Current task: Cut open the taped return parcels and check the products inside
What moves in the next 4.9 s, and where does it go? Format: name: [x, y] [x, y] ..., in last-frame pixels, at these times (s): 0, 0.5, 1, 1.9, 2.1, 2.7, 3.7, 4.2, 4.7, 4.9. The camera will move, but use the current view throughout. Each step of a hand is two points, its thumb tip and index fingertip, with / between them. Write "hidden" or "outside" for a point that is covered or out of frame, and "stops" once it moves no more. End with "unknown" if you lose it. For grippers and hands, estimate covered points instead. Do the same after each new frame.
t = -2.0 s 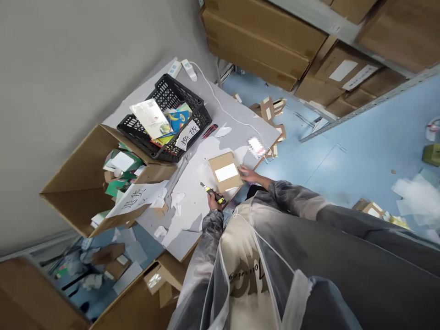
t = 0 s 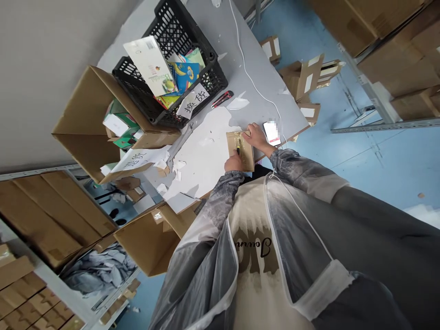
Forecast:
small brown cardboard parcel: [241, 150] [241, 149] [246, 149] [244, 151] [243, 154] [244, 155] stops
yellow and black utility knife: [238, 150] [237, 171] [233, 171] [227, 170] [228, 170] [226, 170] [225, 171] stops
left hand: [241, 154]/[238, 155] [239, 174]/[235, 171] [232, 176]/[231, 172] [227, 175]/[228, 173] [227, 171]/[231, 173] [225, 172]/[228, 175] [226, 175]/[227, 177] stops
right hand: [239, 133]/[245, 131] [244, 131]/[250, 131] [253, 135]/[262, 132] [241, 152]/[237, 142] [242, 156]/[236, 144] [241, 157]/[236, 144] [238, 150]/[240, 150] [238, 154]/[237, 152] [238, 154]/[237, 152] [238, 157]/[232, 149]

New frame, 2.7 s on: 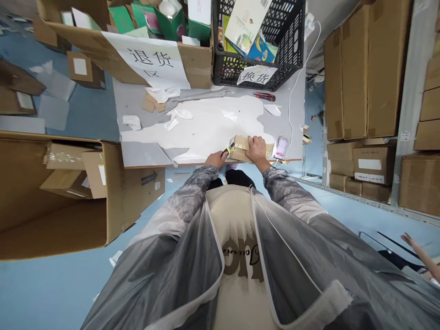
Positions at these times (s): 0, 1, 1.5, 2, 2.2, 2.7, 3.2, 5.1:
right hand: [247, 149]/[248, 137] [250, 142]/[248, 144] [247, 145]/[244, 144] [246, 145]/[244, 144] [245, 147]/[242, 138] [236, 163]/[239, 150] [239, 163]/[243, 154] [244, 160]/[245, 156]

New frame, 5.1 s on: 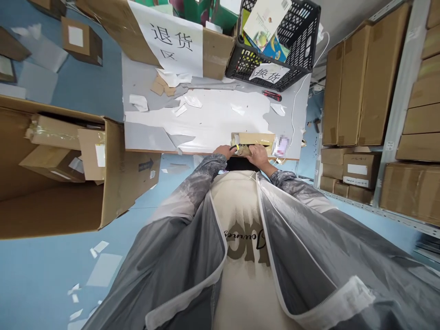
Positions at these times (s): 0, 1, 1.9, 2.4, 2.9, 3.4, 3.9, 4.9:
small brown cardboard parcel: [252, 144] [261, 137] [260, 133] [258, 133] [259, 131] [260, 138] [263, 139] [261, 144]
left hand: [237, 148]/[232, 154] [231, 148]/[228, 155] [239, 145]/[236, 154] [239, 151]/[236, 157] [237, 149]/[233, 157] [244, 146]/[240, 156] [242, 148]/[240, 159] [239, 155]/[235, 161]
right hand: [247, 155]/[248, 151] [265, 124]/[267, 130] [256, 133]/[261, 135] [254, 133]/[258, 136] [251, 134]/[242, 130] [251, 133]/[246, 133] [256, 132]/[250, 131] [251, 159]/[250, 148]

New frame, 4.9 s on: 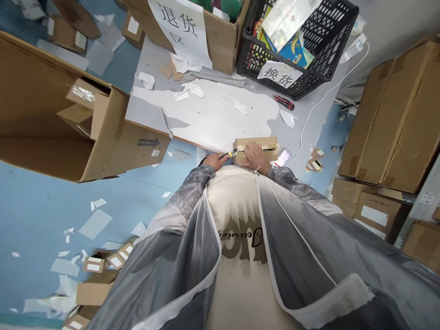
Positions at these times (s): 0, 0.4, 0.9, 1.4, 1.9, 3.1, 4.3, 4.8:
small brown cardboard parcel: [256, 151] [253, 149] [247, 145] [246, 143] [247, 145] [250, 142] hidden [235, 138]
yellow and black utility knife: [228, 154] [226, 153] [218, 151] [218, 148] [219, 145] [222, 139] [205, 127] [213, 123]
left hand: [229, 156]/[225, 161] [229, 154]/[224, 163] [218, 153]/[215, 158] [219, 150]/[212, 154] [221, 140]/[214, 156] [222, 140]/[213, 143] [205, 136]/[200, 129] [215, 129]/[213, 125]
right hand: [241, 164]/[243, 153] [238, 160]/[241, 153] [233, 155]/[236, 147] [234, 154]/[236, 147] [231, 153]/[237, 147] [227, 150]/[234, 139] unknown

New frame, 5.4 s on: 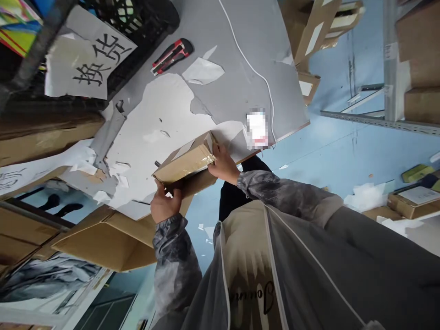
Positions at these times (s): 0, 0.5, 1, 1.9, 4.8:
small brown cardboard parcel: [187, 167] [186, 170] [186, 170] [197, 164] [124, 160]
yellow and black utility knife: [159, 168] [158, 165] [158, 163] hidden [163, 188]
left hand: [177, 190]/[157, 178] [176, 181]/[153, 184] [175, 178]/[149, 184] [178, 162]/[170, 171] unknown
right hand: [211, 163]/[208, 146] [209, 169]/[206, 143] [209, 172]/[204, 144] unknown

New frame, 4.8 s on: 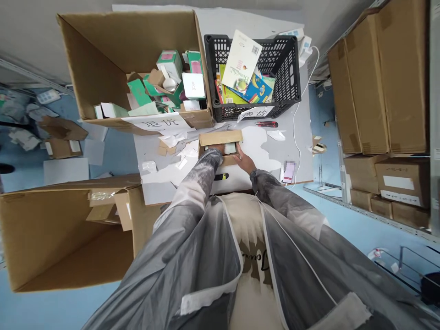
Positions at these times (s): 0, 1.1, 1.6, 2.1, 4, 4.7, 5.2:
green and white product box: hidden [205, 155] [250, 176] [247, 179] [245, 182] [242, 185] [241, 187]

